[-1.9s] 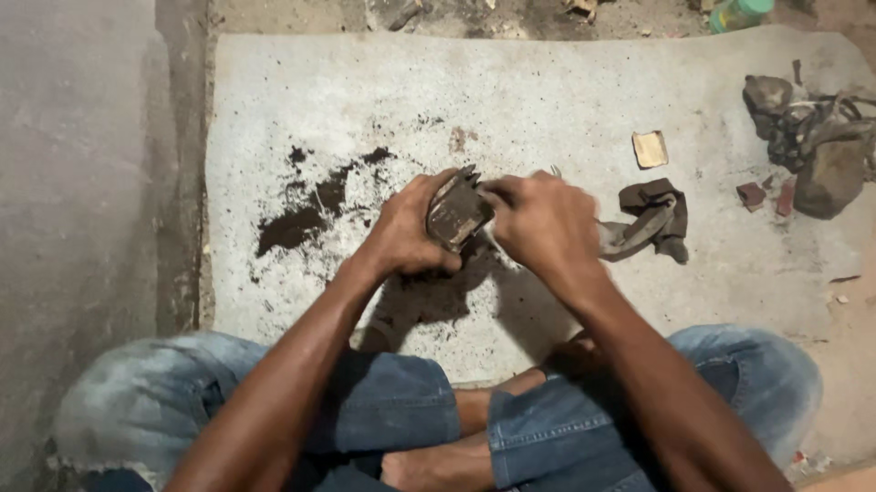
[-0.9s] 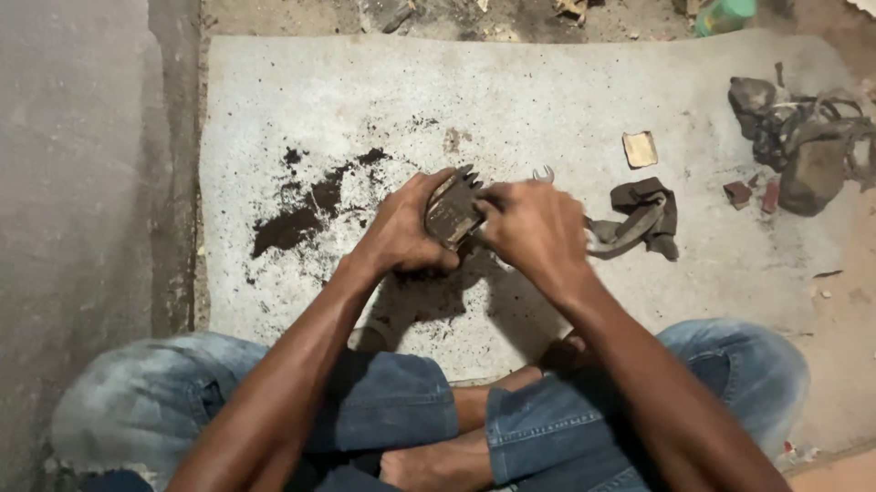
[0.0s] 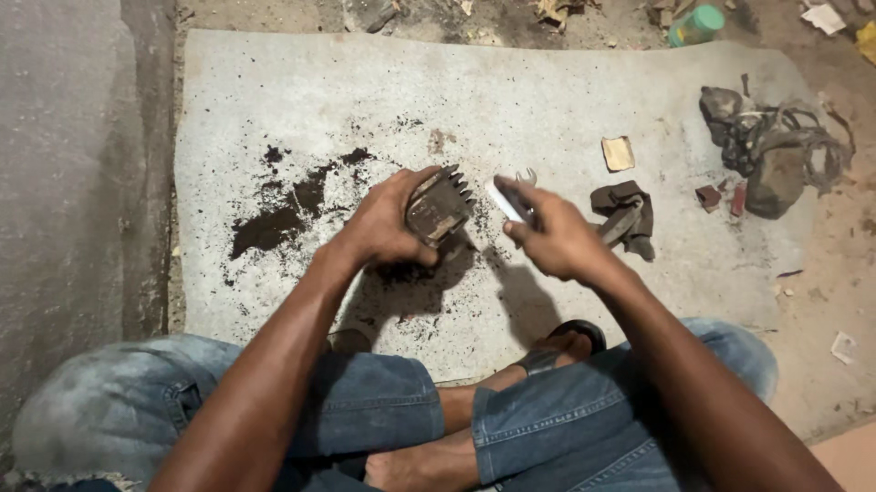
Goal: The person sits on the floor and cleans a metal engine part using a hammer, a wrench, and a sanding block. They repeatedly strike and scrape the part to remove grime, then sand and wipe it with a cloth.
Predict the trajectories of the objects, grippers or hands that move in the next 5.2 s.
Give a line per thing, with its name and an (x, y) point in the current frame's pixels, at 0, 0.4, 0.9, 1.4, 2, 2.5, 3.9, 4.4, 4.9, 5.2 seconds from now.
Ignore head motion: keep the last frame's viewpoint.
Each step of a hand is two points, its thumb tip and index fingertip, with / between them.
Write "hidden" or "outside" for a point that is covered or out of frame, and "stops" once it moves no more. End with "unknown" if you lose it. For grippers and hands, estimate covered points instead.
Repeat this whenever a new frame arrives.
flat steel scraper blade: (508, 206) (480, 227) (477, 229) (470, 232) (462, 237) (451, 216) (514, 212) (478, 212) (480, 225) (473, 225)
left hand: (432, 263)/(433, 173) (460, 254)/(443, 159) (464, 229)/(429, 195) (460, 239)/(427, 198) (451, 227)/(423, 190) (452, 215)/(423, 191) (458, 233)/(429, 196) (457, 229)/(432, 188) (459, 222)/(427, 186) (455, 221)/(427, 182)
right hand: (502, 229)/(494, 179) (482, 242)/(480, 213) (493, 255)/(475, 211) (488, 251)/(466, 217) (493, 243)/(459, 212) (481, 234)/(458, 204) (524, 224)/(490, 203) (510, 236)/(475, 204) (502, 236)/(470, 207) (498, 246)/(465, 207)

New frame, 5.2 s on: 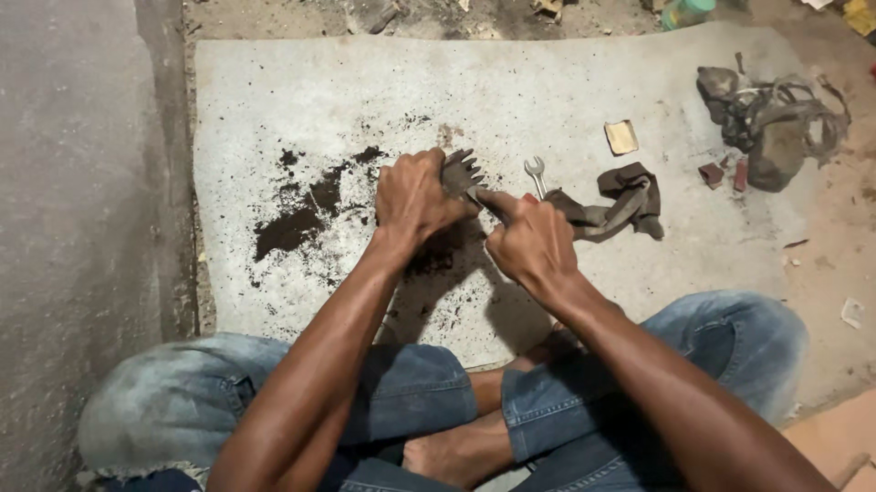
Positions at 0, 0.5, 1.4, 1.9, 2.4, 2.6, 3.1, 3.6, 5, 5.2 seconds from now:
finned metal engine part: (456, 182) (454, 185) (450, 188) (452, 188) (454, 190) (449, 201) (487, 187) (476, 191) (467, 188) (467, 188)
flat steel scraper blade: (487, 208) (488, 212) (472, 201) (481, 208) (510, 202) (492, 192) (472, 223) (496, 216) (548, 159) (517, 229)
left hand: (467, 207)/(437, 171) (466, 207)/(442, 166) (465, 217)/(438, 176) (470, 218)/(437, 178) (479, 220)/(443, 179) (444, 171)/(437, 191) (450, 173)/(424, 182) (431, 172)/(406, 187) (398, 156)/(379, 165) (391, 159)/(383, 167)
right hand: (514, 226)/(478, 191) (515, 220)/(481, 193) (500, 206)/(469, 186) (516, 216)/(480, 193) (505, 211)/(481, 165) (499, 210)/(505, 198) (470, 231)/(486, 234) (479, 215)/(498, 225) (540, 168)/(543, 185) (523, 198)/(525, 220)

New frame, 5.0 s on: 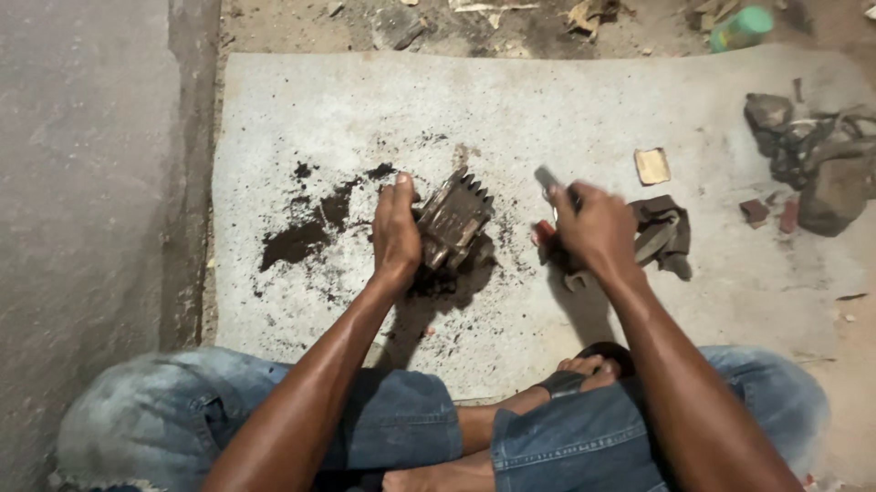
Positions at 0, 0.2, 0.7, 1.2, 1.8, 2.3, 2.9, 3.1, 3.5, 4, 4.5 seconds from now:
finned metal engine part: (453, 220) (455, 218) (449, 217) (423, 229) (434, 218) (425, 245) (425, 245) (425, 245) (425, 245) (437, 233) (432, 227)
flat steel scraper blade: (553, 189) (520, 257) (503, 285) stops
dirty olive-brown rag: (654, 238) (654, 238) (604, 237) (454, 146) (479, 158) (405, 159) (313, 255) (425, 139) (665, 270) (638, 261) (638, 261)
red sandpaper piece with cream backing: (543, 234) (543, 234) (543, 234) (543, 234) (543, 234) (543, 234) (543, 234) (543, 234) (543, 234) (536, 247) (530, 210)
left hand: (400, 173)/(386, 178) (393, 176)/(391, 180) (397, 173)/(417, 195) (392, 176)/(414, 209) (422, 178)/(421, 190) (409, 145)/(434, 157) (351, 161)/(414, 150) (332, 119)/(416, 122) (336, 142)/(366, 170) (384, 183)/(406, 216) (386, 178)/(411, 212)
right hand: (552, 191)/(557, 208) (536, 220)/(539, 242) (593, 216)/(602, 216) (451, 149)/(452, 133) (484, 124)/(484, 94) (416, 155)/(399, 155) (362, 192)/(345, 184) (454, 126)/(433, 112) (563, 242)/(569, 225) (536, 232)/(542, 208) (523, 206)/(518, 199)

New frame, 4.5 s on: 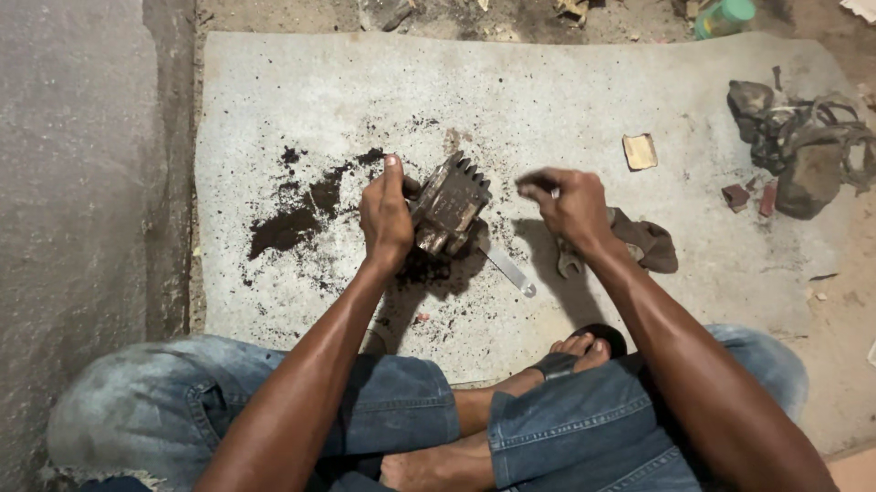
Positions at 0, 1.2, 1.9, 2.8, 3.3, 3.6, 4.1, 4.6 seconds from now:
finned metal engine part: (449, 206) (426, 211) (413, 217) (418, 216) (420, 214) (415, 213) (421, 199) (423, 201)
red sandpaper piece with cream backing: (534, 193) (450, 155) (437, 168) (437, 169) (442, 159) (430, 181) (418, 195) (412, 199)
right hand: (523, 190)/(518, 183) (463, 186)/(448, 175) (458, 199)/(445, 179) (456, 191)/(450, 196) (457, 177)/(449, 179) (453, 205)/(439, 199) (440, 223)/(430, 208) (433, 233)/(421, 212)

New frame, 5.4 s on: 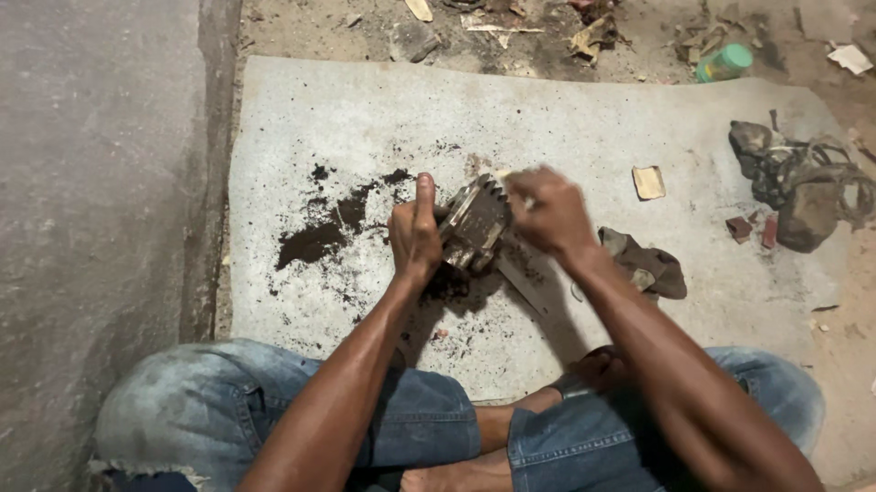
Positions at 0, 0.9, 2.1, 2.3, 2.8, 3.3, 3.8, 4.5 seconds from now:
red sandpaper piece with cream backing: (508, 182) (474, 213) (460, 218) (456, 221) (455, 234) (454, 211) (451, 236) (456, 215)
right hand: (512, 190)/(502, 193) (458, 208)/(461, 206) (458, 198)/(460, 194) (460, 201)/(458, 194) (453, 212)/(456, 203) (455, 189)/(457, 183) (454, 212)/(455, 204) (457, 194)/(460, 193)

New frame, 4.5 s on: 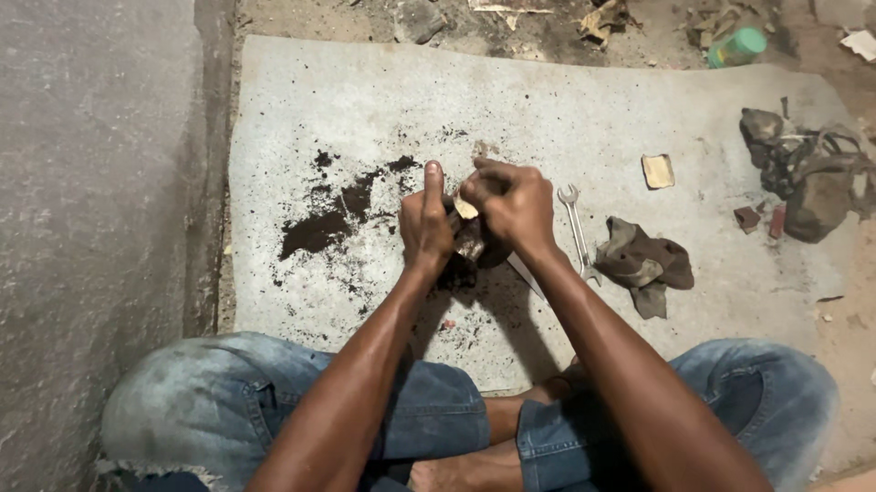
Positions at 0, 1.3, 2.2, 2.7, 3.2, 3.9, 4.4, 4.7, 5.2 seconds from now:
finned metal engine part: (472, 227) (469, 225) (488, 215) (490, 224) (492, 218) (482, 221) stops
red sandpaper piece with cream backing: (467, 208) (460, 230) (579, 211) (557, 207) (498, 251) (495, 212) (493, 186) (498, 180) (490, 212)
left hand: (424, 170)/(442, 213) (425, 168)/(446, 210) (475, 184)/(450, 184) (485, 186)/(452, 194) (468, 175)/(458, 198) (462, 171)/(458, 206) (461, 172)/(457, 201) (459, 170)/(456, 202) (472, 173)/(466, 202)
right hand: (468, 187)/(471, 185) (459, 204)/(462, 190) (576, 201)/(580, 201) (544, 205)/(546, 189) (497, 228)/(501, 226) (499, 184)/(503, 202) (510, 159)/(506, 188) (520, 159)/(518, 191) (503, 191)/(508, 212)

